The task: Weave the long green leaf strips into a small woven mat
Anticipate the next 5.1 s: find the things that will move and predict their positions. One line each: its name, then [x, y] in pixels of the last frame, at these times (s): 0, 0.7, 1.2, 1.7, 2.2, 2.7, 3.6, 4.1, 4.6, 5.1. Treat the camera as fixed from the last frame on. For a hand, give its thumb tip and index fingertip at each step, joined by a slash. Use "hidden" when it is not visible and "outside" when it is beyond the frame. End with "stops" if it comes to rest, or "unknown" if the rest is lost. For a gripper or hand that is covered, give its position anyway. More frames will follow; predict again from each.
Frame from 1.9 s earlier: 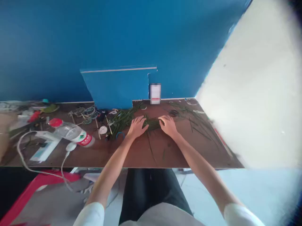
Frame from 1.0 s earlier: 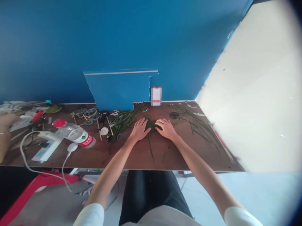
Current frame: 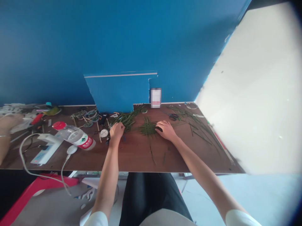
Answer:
long green leaf strip: [125, 124] [148, 125] [151, 124] stops
left hand: [124, 127]/[123, 129] [148, 127]/[147, 128] [143, 125]/[143, 125] [138, 123]/[139, 124] [131, 121]/[130, 124] [126, 121]/[126, 124] [117, 122]/[118, 122] [122, 123]/[122, 123] [115, 118]/[115, 117] [116, 119]/[117, 115]
right hand: [156, 129]/[156, 127] [157, 126]/[154, 120] [160, 124]/[159, 124] [165, 120]/[164, 122] stops

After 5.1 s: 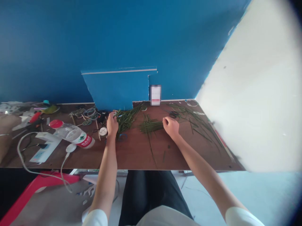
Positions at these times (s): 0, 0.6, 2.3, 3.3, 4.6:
long green leaf strip: hidden hidden hidden [116, 119] [113, 113]
left hand: [115, 117]/[115, 113] [128, 122]/[124, 118] [122, 119]/[112, 111] [115, 122]/[118, 119] [113, 118]/[115, 118]

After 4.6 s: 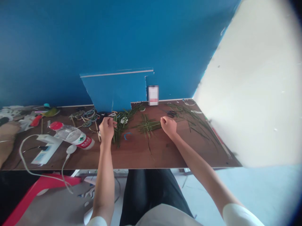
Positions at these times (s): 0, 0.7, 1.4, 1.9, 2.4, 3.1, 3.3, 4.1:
long green leaf strip: [112, 114] [156, 121] [161, 115] [160, 115] [160, 115] [159, 116] [159, 116] [154, 121]
left hand: [112, 119]/[113, 119] [155, 123]/[155, 125] [152, 129]/[153, 129] [152, 129]/[152, 130] [151, 127]/[152, 128] [154, 130]/[153, 130] [153, 129]/[153, 130] [151, 128]/[151, 129]
right hand: [162, 118]/[163, 123] [156, 121]/[156, 124] [158, 119]/[159, 123] [158, 120]/[158, 123] [158, 119]/[159, 123] [158, 120]/[159, 123] [158, 120]/[159, 123] [161, 118]/[162, 121]

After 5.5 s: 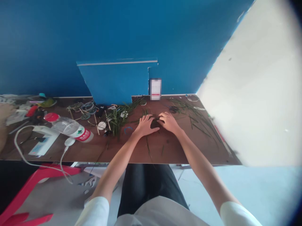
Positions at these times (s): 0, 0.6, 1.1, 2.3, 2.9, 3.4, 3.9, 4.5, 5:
left hand: [158, 129]/[156, 120] [158, 129]/[155, 120] [158, 130]/[155, 121] [150, 122]/[151, 122] stops
right hand: [158, 121]/[159, 122] [159, 123]/[158, 122] [159, 123]/[158, 122] [161, 123]/[153, 122] [162, 122]/[155, 123] [162, 122]/[153, 122] stops

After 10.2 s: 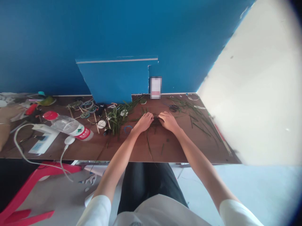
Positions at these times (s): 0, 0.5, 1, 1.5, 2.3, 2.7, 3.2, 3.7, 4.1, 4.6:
left hand: [153, 119]/[153, 120] [153, 120]/[153, 120] [159, 125]/[155, 118] [160, 127]/[155, 118] [159, 126]/[156, 119] [159, 127]/[155, 120] [157, 126]/[153, 118] stops
right hand: [160, 119]/[158, 119] [161, 119]/[155, 117] [161, 120]/[158, 120] [160, 120]/[159, 121] [160, 119]/[159, 120] [159, 120]/[158, 120] [161, 120]/[157, 120] [160, 120]/[156, 119] [158, 128]/[155, 118] [157, 127]/[155, 121]

